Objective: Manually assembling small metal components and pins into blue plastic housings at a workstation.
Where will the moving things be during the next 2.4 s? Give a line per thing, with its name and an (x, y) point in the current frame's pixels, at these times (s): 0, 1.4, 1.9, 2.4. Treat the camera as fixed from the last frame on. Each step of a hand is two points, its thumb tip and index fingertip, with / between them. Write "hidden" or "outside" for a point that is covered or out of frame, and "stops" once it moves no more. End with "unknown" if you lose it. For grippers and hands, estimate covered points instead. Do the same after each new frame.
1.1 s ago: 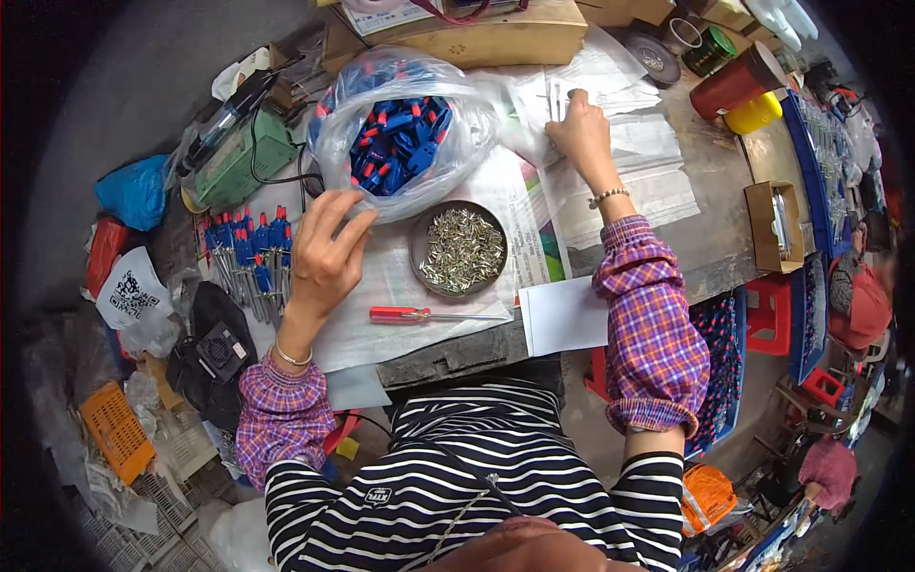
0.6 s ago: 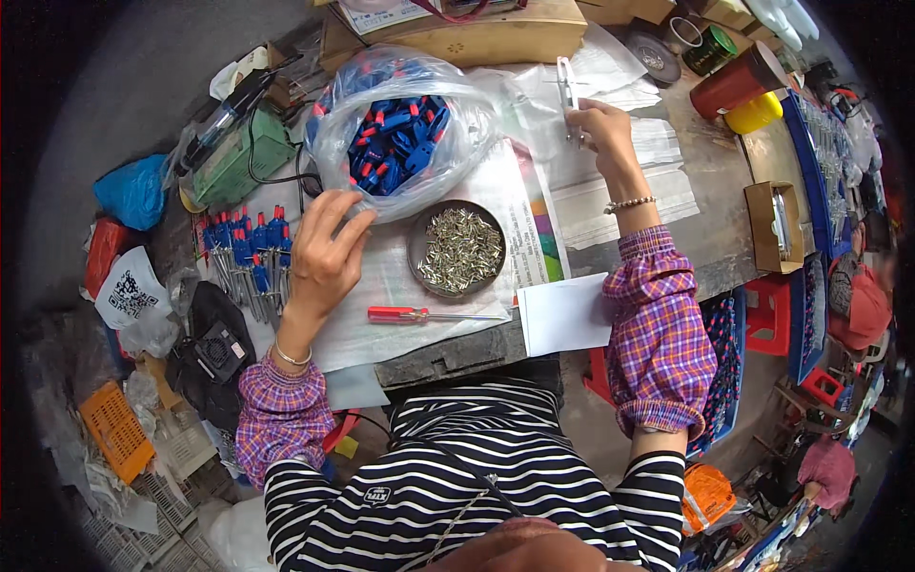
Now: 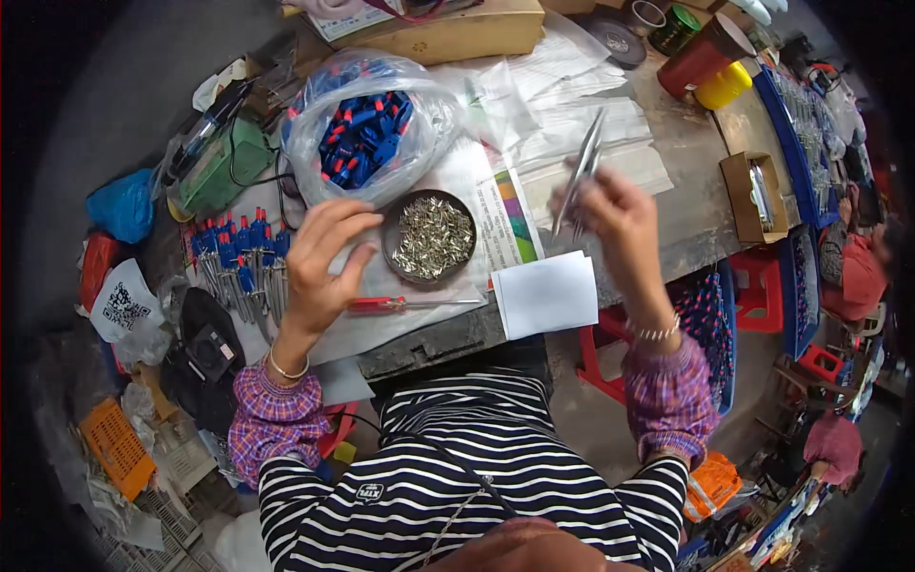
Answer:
bunch of slim metal compass legs: (580, 169) (490, 324) stops
left hand: (367, 241)/(372, 215) (485, 318)/(479, 313) (482, 319)/(480, 317) (484, 319)/(484, 311)
right hand: (582, 184)/(568, 170) (489, 344)/(476, 330) stops

